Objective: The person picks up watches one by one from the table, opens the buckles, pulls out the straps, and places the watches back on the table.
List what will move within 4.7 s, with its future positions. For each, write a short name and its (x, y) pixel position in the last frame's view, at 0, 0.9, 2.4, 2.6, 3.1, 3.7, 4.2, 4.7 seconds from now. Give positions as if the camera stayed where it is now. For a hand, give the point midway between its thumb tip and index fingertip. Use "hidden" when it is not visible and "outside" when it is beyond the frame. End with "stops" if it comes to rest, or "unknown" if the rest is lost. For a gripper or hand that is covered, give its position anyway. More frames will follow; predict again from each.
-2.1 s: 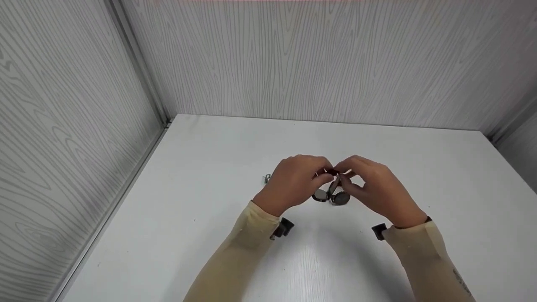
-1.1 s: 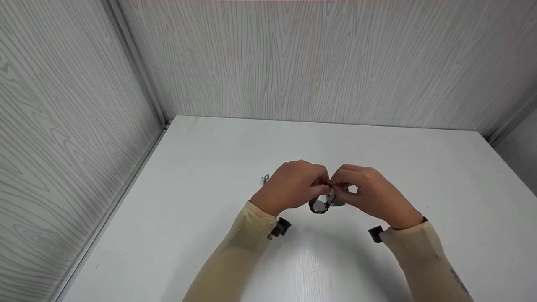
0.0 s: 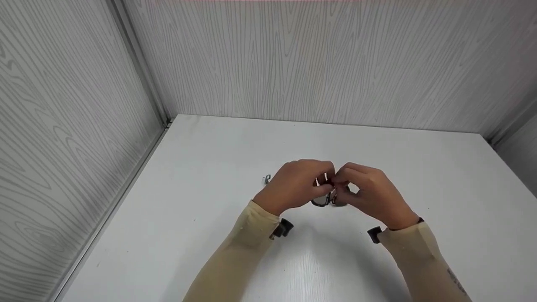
left hand: (327, 181) (333, 170) (331, 174) (332, 175) (327, 182) (331, 177) (337, 178) (337, 171)
right hand: (334, 183) (336, 168) (335, 175) (336, 175) (331, 185) (338, 180) (342, 179) (337, 171)

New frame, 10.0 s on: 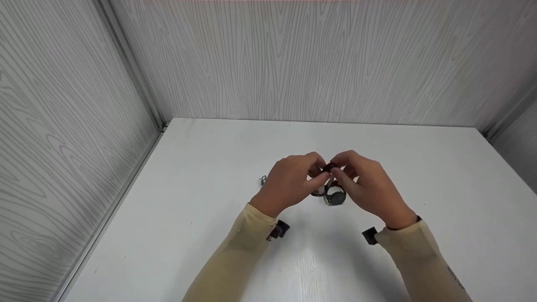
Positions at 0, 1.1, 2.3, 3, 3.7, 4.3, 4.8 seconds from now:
dark square-faced watch: (322, 185) (323, 189) (317, 196) (318, 192) (321, 190) stops
left hand: (324, 169) (329, 172) (326, 180) (327, 177) (326, 173) stops
right hand: (327, 166) (331, 170) (329, 181) (331, 175) (326, 169) stops

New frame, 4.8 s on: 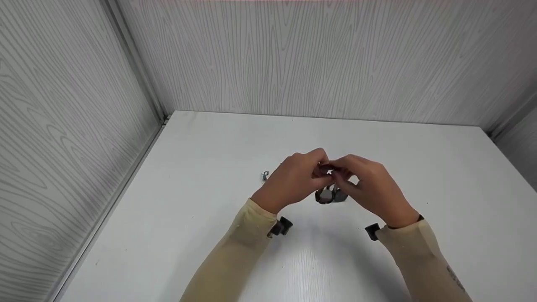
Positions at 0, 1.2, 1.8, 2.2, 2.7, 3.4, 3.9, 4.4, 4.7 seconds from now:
dark square-faced watch: (326, 189) (324, 190) (325, 186) (320, 190) (322, 192) (328, 187) (325, 181) (326, 176) (324, 174)
left hand: (327, 172) (328, 174) (328, 172) (323, 176) (325, 176) (327, 176) (329, 162) stops
right hand: (328, 168) (335, 172) (334, 170) (327, 170) (326, 171) (326, 164) (327, 161) (325, 159) (327, 156)

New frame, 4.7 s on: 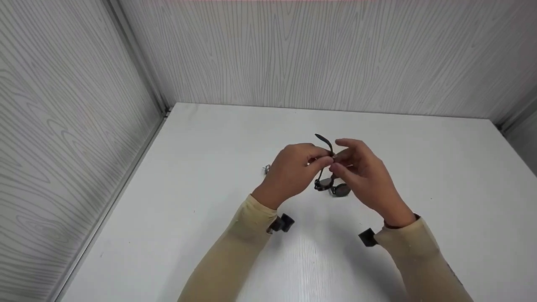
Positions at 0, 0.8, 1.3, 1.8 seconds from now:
left hand: (329, 157) (327, 153) (325, 150) (318, 138)

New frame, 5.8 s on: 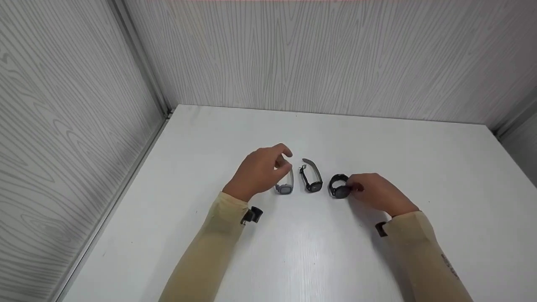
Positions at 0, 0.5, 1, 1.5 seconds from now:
black round-faced watch: (340, 186) (348, 165) (344, 153) (335, 158)
left hand: (287, 158) (291, 161) (300, 162) (315, 143)
right hand: (345, 189) (349, 174) (349, 165) (340, 171)

